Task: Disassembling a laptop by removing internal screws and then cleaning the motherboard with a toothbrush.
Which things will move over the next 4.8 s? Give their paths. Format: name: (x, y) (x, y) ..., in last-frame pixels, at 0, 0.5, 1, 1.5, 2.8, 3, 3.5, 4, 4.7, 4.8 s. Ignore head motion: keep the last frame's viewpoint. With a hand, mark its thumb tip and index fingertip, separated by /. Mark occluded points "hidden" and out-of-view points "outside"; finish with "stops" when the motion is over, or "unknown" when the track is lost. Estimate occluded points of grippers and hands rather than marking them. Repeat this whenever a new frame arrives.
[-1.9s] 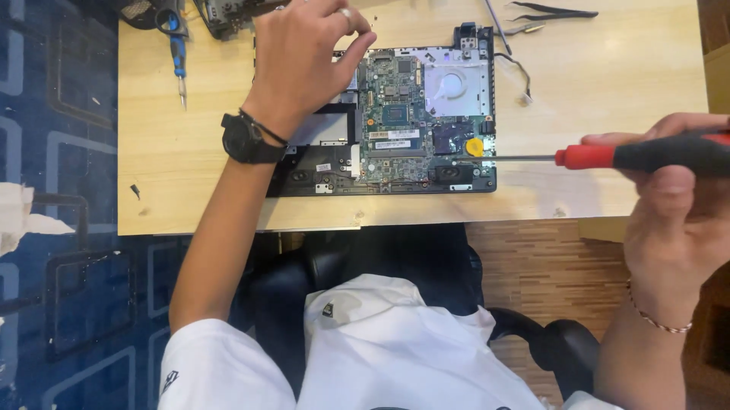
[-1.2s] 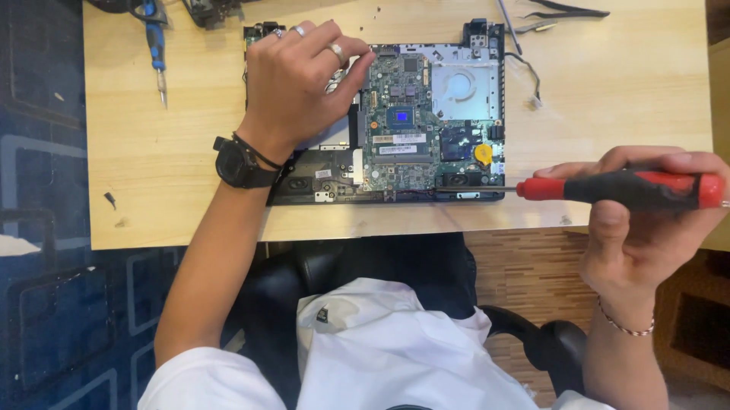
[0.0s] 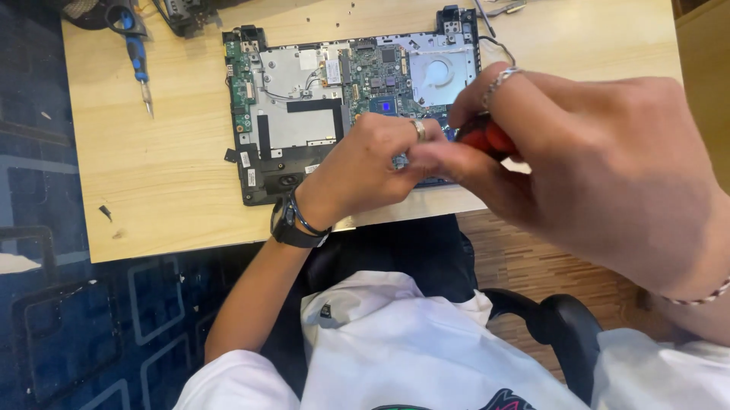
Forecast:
red and black screwdriver: (477, 139) (464, 169) (469, 158) (469, 150) (464, 160) (463, 159) (453, 151) (452, 154) (471, 183) (465, 193)
left hand: (444, 164)/(437, 156) (437, 167)/(436, 171) (440, 178)/(448, 158) (450, 177)/(429, 174) (439, 162)/(445, 165) (438, 162)/(443, 164) (414, 153)/(427, 165) (438, 162)/(434, 164) (429, 167)/(428, 178) (420, 168)/(423, 175)
right hand: (424, 163)/(478, 124) (498, 171)/(437, 148) (448, 161)/(452, 117) (440, 162)/(471, 107) (471, 145)/(490, 111) (469, 140)/(488, 106) (446, 129)/(474, 83) (457, 130)/(460, 91) (440, 166)/(443, 159) (434, 180)/(446, 160)

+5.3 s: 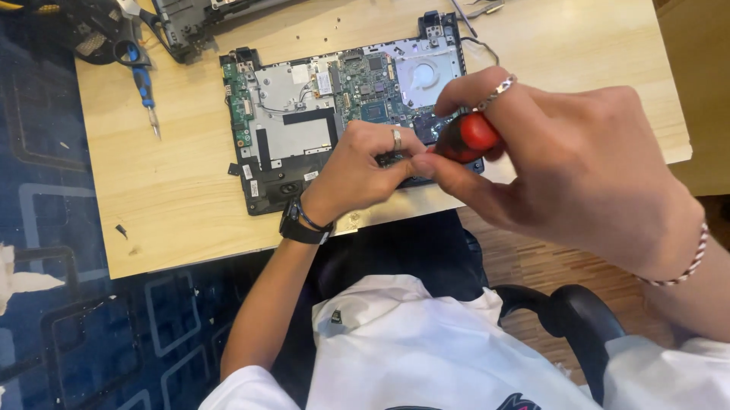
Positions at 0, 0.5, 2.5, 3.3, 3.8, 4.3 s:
red and black screwdriver: (454, 141) (445, 143) hidden hidden (483, 125) (517, 83)
black laptop bottom cover with fan: (217, 16) (217, 16) (217, 16) (217, 16) (217, 16) outside
left hand: (430, 158)/(421, 170) (429, 160)/(421, 165) (398, 176)/(408, 164) (416, 173)/(404, 157) (315, 30)/(299, 33) (285, 1)/outside
right hand: (422, 164)/(456, 111) (423, 173)/(442, 104) unknown

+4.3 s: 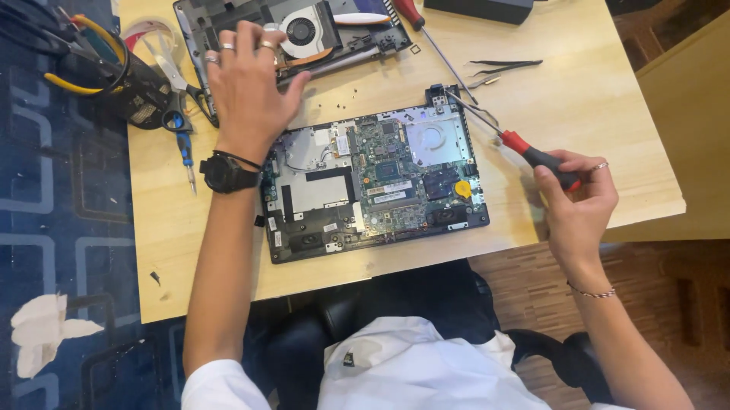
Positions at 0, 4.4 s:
red and black screwdriver: (514, 142) (513, 164)
black laptop bottom cover with fan: (291, 43) (260, 29)
left hand: (310, 74)/(282, 46) (174, 30)/(163, 38)
right hand: (539, 169)/(561, 169) outside

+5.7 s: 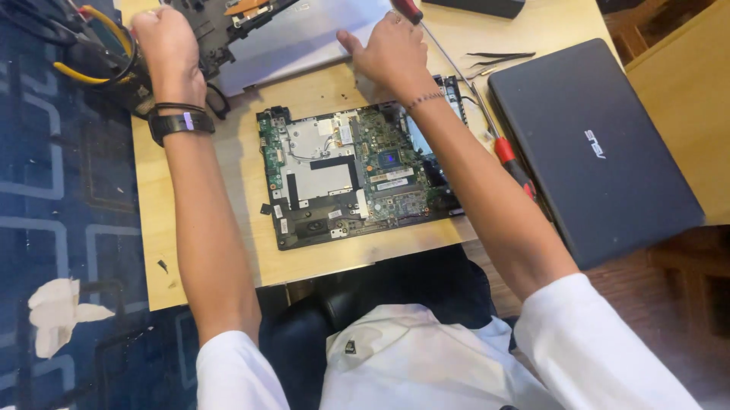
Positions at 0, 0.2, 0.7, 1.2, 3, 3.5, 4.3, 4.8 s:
black laptop bottom cover with fan: (240, 17) (234, 13) (221, 14) (217, 15) (289, 28) (291, 28) (298, 32) (313, 35)
white ASUS laptop lid: (302, 40) (301, 38) (309, 32) (349, 38) hidden hidden hidden hidden
left hand: (164, 17)/(154, 25) (156, 12)/(145, 20) (144, 11)/(135, 17) (145, 11)/(140, 16) (184, 41)/(179, 48) (186, 35)/(182, 46) (214, 38)/(210, 46) (263, 29)/(250, 28)
right hand: (341, 33)/(392, 25) (331, 32)/(398, 5) (354, 18)/(382, 3) (403, 46)/(412, 45) unknown

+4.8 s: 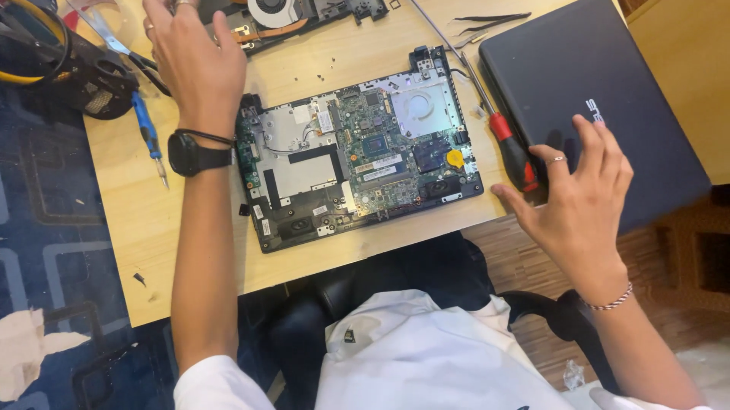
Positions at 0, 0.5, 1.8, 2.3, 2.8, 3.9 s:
red and black screwdriver: (500, 128) (500, 128) (454, 101) (406, 74) (370, 46) (364, 46)
black laptop bottom cover with fan: (271, 18) (232, 41) stops
left hand: (215, 13)/(200, 12) (310, 50)/(309, 43) (362, 75)/(367, 59) (396, 118)/(404, 113) (376, 87)/(384, 87) (363, 88)/(378, 88)
right hand: (494, 184)/(540, 154) (508, 172)/(528, 157) (519, 39)/(511, 20) (447, 20)/(425, 18) unknown

